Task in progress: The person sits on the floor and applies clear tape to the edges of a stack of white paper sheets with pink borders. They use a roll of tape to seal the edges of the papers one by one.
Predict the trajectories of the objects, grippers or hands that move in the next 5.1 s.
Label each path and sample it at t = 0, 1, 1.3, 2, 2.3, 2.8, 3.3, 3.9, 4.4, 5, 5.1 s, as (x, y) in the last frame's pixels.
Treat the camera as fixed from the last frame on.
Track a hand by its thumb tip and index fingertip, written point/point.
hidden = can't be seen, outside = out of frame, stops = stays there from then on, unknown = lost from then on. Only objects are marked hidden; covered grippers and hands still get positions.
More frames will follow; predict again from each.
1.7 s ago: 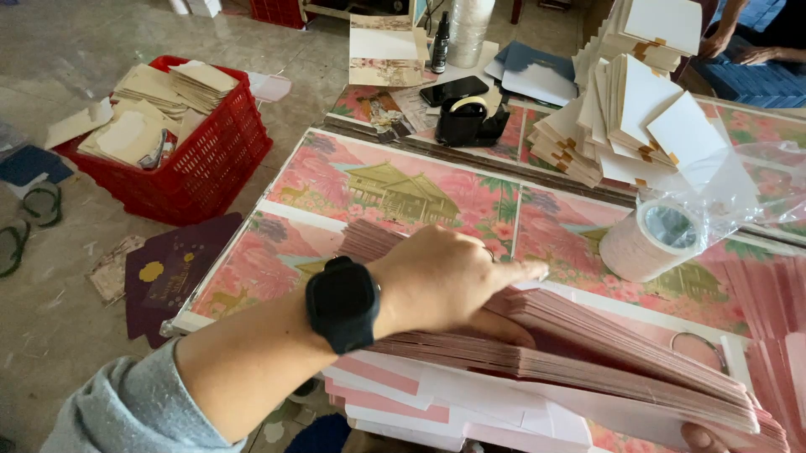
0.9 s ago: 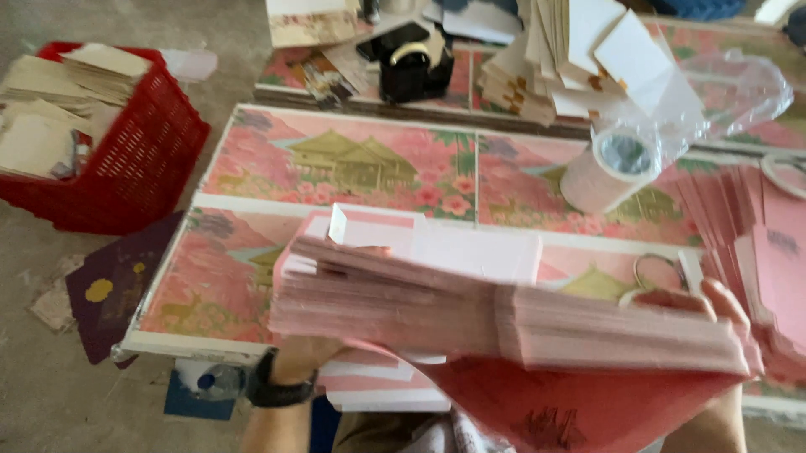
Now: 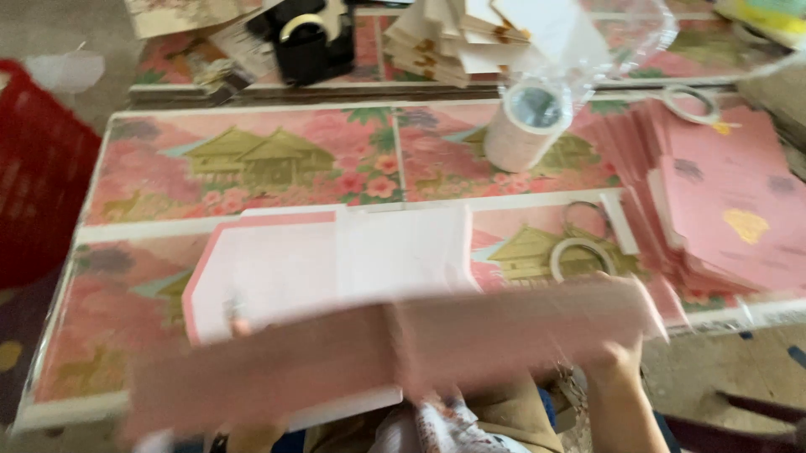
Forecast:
stack of pink-bordered white paper sheets: (397, 352) (376, 297) (400, 281) (421, 270) stops
thin white tape roll: (582, 260) (582, 260) (586, 260) (387, 406) (335, 393) (324, 409) (421, 385) (420, 390) (312, 401) (424, 363) (438, 367)
small metal blade: hidden hidden hidden (357, 405) (246, 402) (260, 398) (327, 372) (410, 341) (272, 390) (268, 377) (267, 375)
pink-bordered white paper sheet: hidden (377, 296) (401, 280) (412, 272) (412, 272) (412, 272) (412, 272) (408, 252) (401, 242) stops
left hand: (305, 366)/(256, 325) (293, 308)/(236, 265) (322, 306)/(269, 266) (361, 425)/(337, 381) (268, 416)/(237, 395) (265, 416)/(253, 394) (362, 397)/(375, 384) (387, 365)/(397, 337) (273, 407)/(262, 390) (386, 386)/(394, 355) (415, 373)/(418, 349)
right hand: (573, 325)/(592, 256) (615, 203)/(615, 211) (598, 290)/(598, 286) (378, 404)/(368, 393) (323, 393)/(316, 380) (344, 388)/(335, 365) (416, 356)/(403, 347) (409, 376)/(412, 375) (297, 372)/(300, 373) (415, 343)/(413, 344) (426, 341)/(428, 338)

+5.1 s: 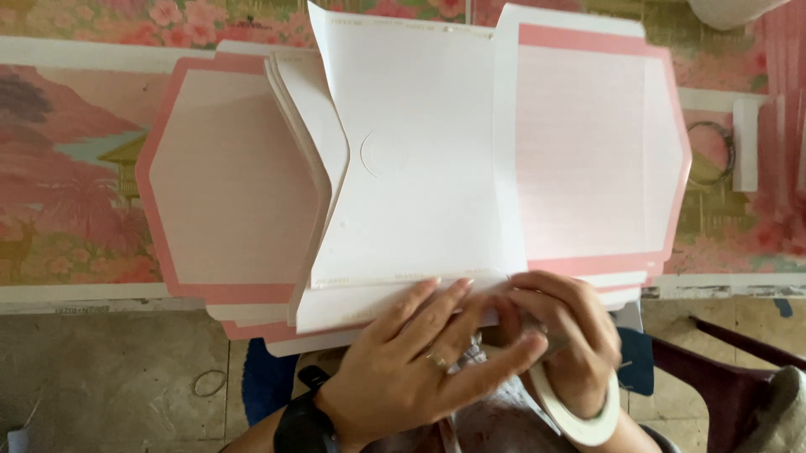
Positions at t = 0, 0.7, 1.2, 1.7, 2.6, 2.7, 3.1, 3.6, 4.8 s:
thin white tape roll: (573, 390) (450, 396) (538, 382) (570, 365) (436, 408) (518, 398) (549, 387) (531, 417) (569, 398)
small metal blade: (270, 315) (261, 297) (289, 320) (475, 274) (279, 332) (290, 326) (459, 327) (464, 281) hidden
pink-bordered white paper sheet: (506, 148) (506, 148) (506, 148) (534, 106) (530, 93) (530, 93) (530, 93) (539, 64) (540, 73)
left hand: (488, 346)/(511, 326) (273, 335)/(260, 305) (294, 333)/(280, 319) (441, 301)/(470, 277) (290, 346)/(268, 326) (297, 342)/(276, 324) (469, 345)/(485, 327) (449, 318)/(452, 278) (496, 359)/(511, 339)
right hand: (506, 300)/(508, 295) (366, 323)/(348, 300) (469, 302)/(465, 283) (488, 290)/(494, 265) (383, 329)/(360, 305) (449, 307)/(438, 292) (489, 321)/(482, 295) (452, 333)/(454, 328) (498, 311)/(501, 292)

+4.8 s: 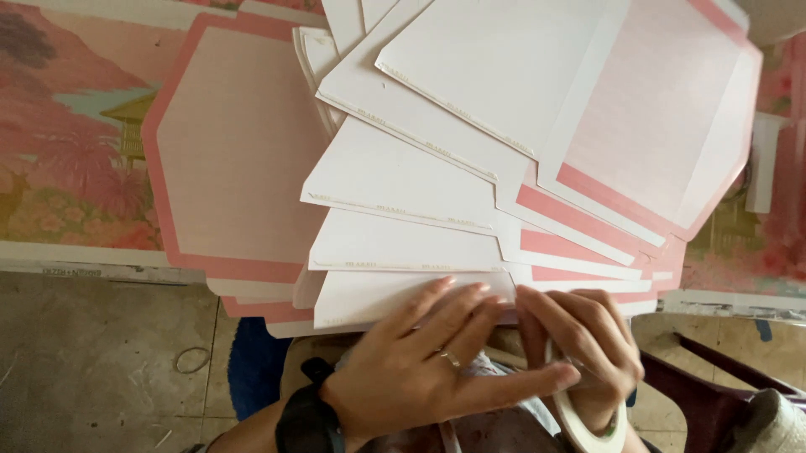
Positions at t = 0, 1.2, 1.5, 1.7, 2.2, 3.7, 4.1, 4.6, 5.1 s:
thin white tape roll: (586, 405) (555, 383) (567, 386) (603, 375) (560, 429) (560, 374) (586, 371) (440, 384) (556, 380)
small metal blade: hidden (318, 310) (420, 278) (498, 254) (481, 279) hidden (481, 256) (261, 314) (306, 311)
pink-bordered white paper sheet: (579, 63) (579, 63) (579, 63) (605, 43) (603, 15) hidden hidden hidden hidden
left hand: (509, 359)/(532, 340) (313, 327)/(306, 308) (492, 338)/(516, 325) (466, 280)/(491, 266) (443, 303)/(462, 273) (407, 331)/(427, 309) (454, 291)/(468, 251) (265, 338)/(246, 316) (317, 335)/(305, 308)
right hand: (516, 309)/(520, 290) (484, 296)/(487, 280) (513, 319)/(502, 295) (512, 329)/(531, 279) (492, 348)/(496, 346) (499, 292)/(491, 281) (522, 286)/(518, 269) (355, 308)/(340, 287) (495, 296)/(493, 281)

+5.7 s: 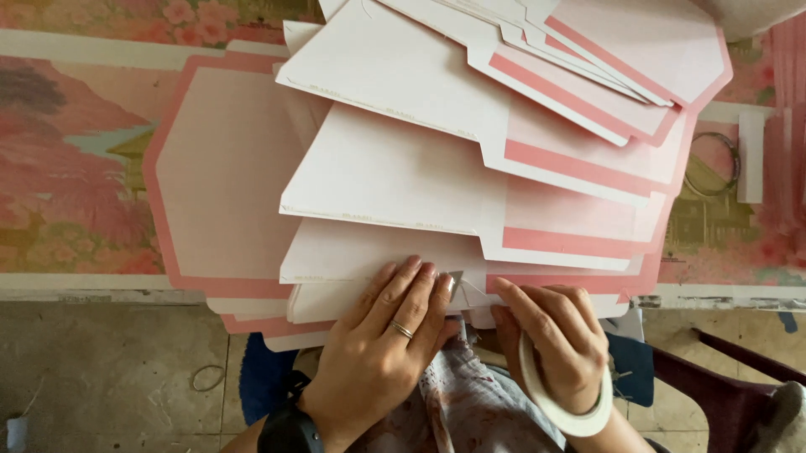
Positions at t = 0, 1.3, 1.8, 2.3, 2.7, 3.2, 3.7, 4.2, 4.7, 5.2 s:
thin white tape roll: (565, 380) (525, 345) (531, 362) (576, 333) (598, 309) (580, 394) (469, 333) (582, 324) (598, 326) (455, 339)
small metal blade: (453, 282) (323, 286) (339, 296) (431, 286) (511, 278) (508, 263) (335, 280) (451, 256) (485, 236) (312, 307)
left hand: (453, 319)/(451, 278) (332, 310)/(311, 288) (328, 315)/(325, 294) (446, 315)/(476, 277) (495, 322)/(501, 273) (487, 299)/(497, 260) (331, 305)/(322, 278) (423, 307)/(441, 262) (485, 283)/(482, 235) (314, 323)/(308, 305)
right hand: (500, 308)/(496, 294) (427, 301)/(415, 277) (464, 279)/(453, 261) (532, 257)/(509, 250) (522, 255)/(520, 224) (490, 325)/(487, 312) (396, 280)/(378, 253) (514, 248)/(511, 243) (534, 251)/(526, 235) (376, 271)/(360, 243)

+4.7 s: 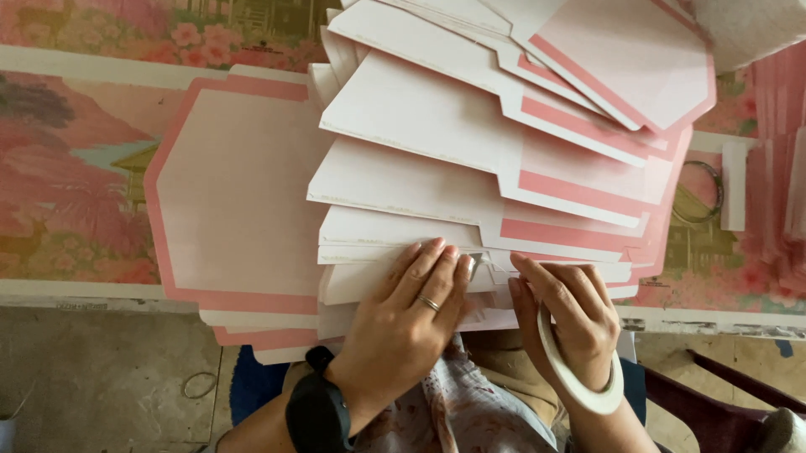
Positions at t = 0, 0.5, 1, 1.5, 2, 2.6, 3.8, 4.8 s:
thin white tape roll: (579, 356) (440, 365) (557, 355) (576, 350) (489, 378) (553, 358) (475, 368) (604, 378)
small metal blade: (474, 264) (305, 328) (336, 297) (479, 249) (348, 291) (345, 306) (311, 316) hidden
left hand: (473, 309)/(471, 263) (307, 343)/(301, 328) (349, 332)/(337, 297) (445, 283)/(478, 256) (335, 319)/(341, 296) (345, 328)/(335, 303) (310, 333)/(306, 311) (508, 375)/(533, 350)
right hand: (520, 280)/(512, 265) (367, 295)/(353, 269) (500, 280)/(500, 271) (516, 282)/(513, 266) (409, 310)/(398, 292) (495, 281)/(493, 272) (397, 305)/(379, 290) (516, 299)/(525, 292)

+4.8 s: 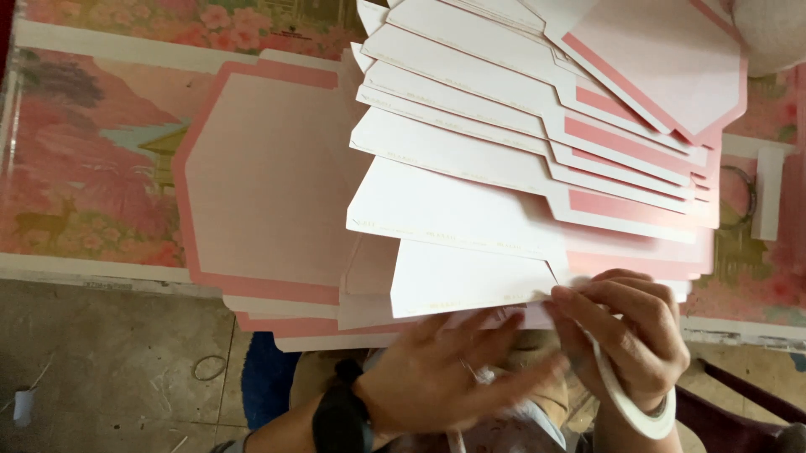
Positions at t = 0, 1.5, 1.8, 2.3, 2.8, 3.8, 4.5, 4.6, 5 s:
thin white tape roll: (632, 384) (586, 357) (592, 354) (627, 355) (490, 362) (627, 361) (560, 403) (522, 376) (521, 380)
small metal blade: hidden (354, 289) (409, 279) (504, 261) (342, 290) hidden (474, 276) (375, 273) (352, 299)
left hand: (532, 375)/(561, 352) (357, 315)/(345, 288) (517, 349)/(539, 311) (515, 320)/(501, 259) (339, 323)/(340, 295) (514, 347)/(557, 330) (450, 304)/(467, 272) (368, 309)/(371, 278) (341, 319)/(342, 292)
right hand: (541, 298)/(552, 292) (526, 281)/(524, 273) (532, 297)/(525, 279) (558, 286)/(555, 258) (417, 293)/(400, 277) (531, 290)/(541, 279) (474, 337)/(473, 326) (438, 311)/(428, 296) (465, 296)/(443, 282)

